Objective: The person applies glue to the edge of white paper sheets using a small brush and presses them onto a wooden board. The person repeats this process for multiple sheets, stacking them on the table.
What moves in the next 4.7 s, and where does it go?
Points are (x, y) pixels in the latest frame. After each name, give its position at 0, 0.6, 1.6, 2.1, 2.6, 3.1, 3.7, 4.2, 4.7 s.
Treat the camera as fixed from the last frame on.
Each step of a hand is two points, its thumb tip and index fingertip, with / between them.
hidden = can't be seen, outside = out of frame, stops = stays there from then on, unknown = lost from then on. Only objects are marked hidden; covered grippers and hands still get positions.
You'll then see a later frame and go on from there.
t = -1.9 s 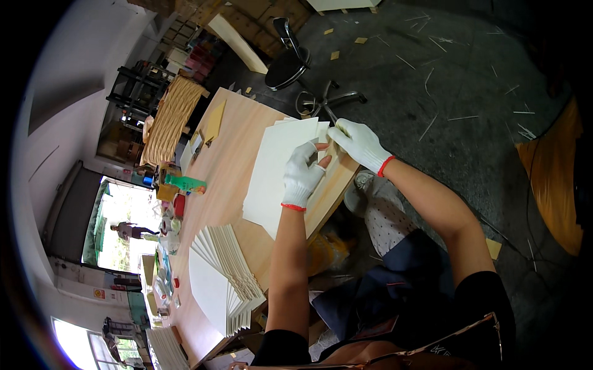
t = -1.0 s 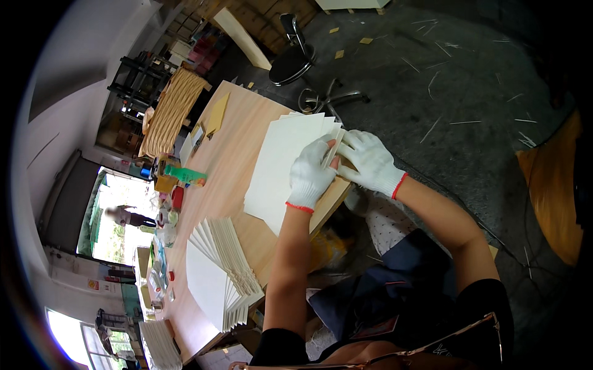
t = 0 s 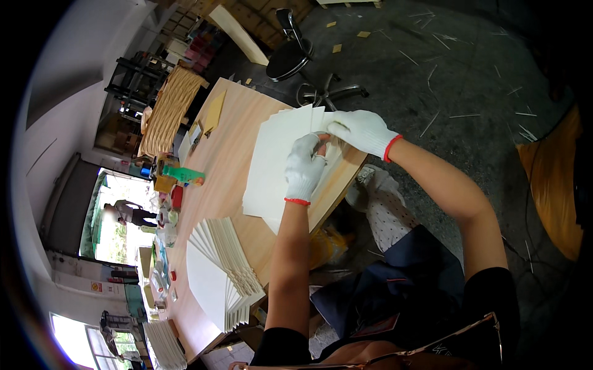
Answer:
fanned bunch of white paper sheets: (281, 162) (282, 162) (281, 162) (282, 164) (298, 162) (312, 222) (201, 281) (208, 278) (208, 278)
left hand: (323, 147)/(324, 136) (330, 153)/(323, 139) (329, 152)/(327, 139) (311, 146)/(299, 125) (313, 242)/(325, 227) (312, 268)/(314, 253) (219, 296)/(211, 296) (253, 309)/(246, 300) (312, 182)/(313, 163)
right hand: (332, 129)/(338, 129) (335, 123)/(344, 132) (337, 124)/(345, 130) (313, 142)/(316, 152) (321, 161)/(322, 163) (376, 224)/(373, 227) (373, 257)/(360, 255) (379, 243)/(367, 243) (346, 131)/(361, 128)

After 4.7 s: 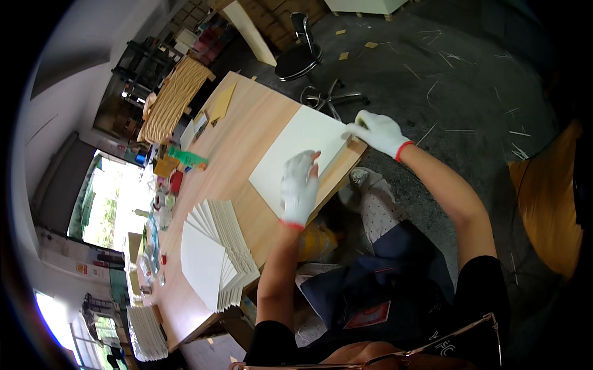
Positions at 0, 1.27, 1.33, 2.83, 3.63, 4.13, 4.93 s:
left hand: (315, 169)/(317, 153) (331, 149)/(328, 136) (329, 148)/(327, 136) (330, 151)/(327, 138) (325, 148)/(326, 136) (327, 141)/(327, 130) (332, 149)/(329, 136)
right hand: (348, 129)/(361, 128) (336, 119)/(346, 127) (335, 119)/(345, 127) (339, 121)/(349, 123) (344, 132)/(356, 130) (335, 130)/(343, 127) (339, 119)/(347, 129)

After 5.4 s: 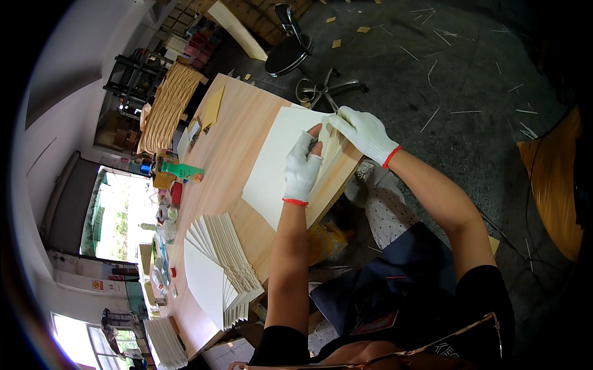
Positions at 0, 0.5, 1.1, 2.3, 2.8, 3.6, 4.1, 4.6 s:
right hand: (334, 117)/(343, 125) (334, 117)/(343, 124) (338, 144)/(336, 135) (336, 118)/(345, 127) (337, 118)/(346, 128) (335, 119)/(347, 127) (335, 118)/(345, 127) (344, 137)/(350, 122)

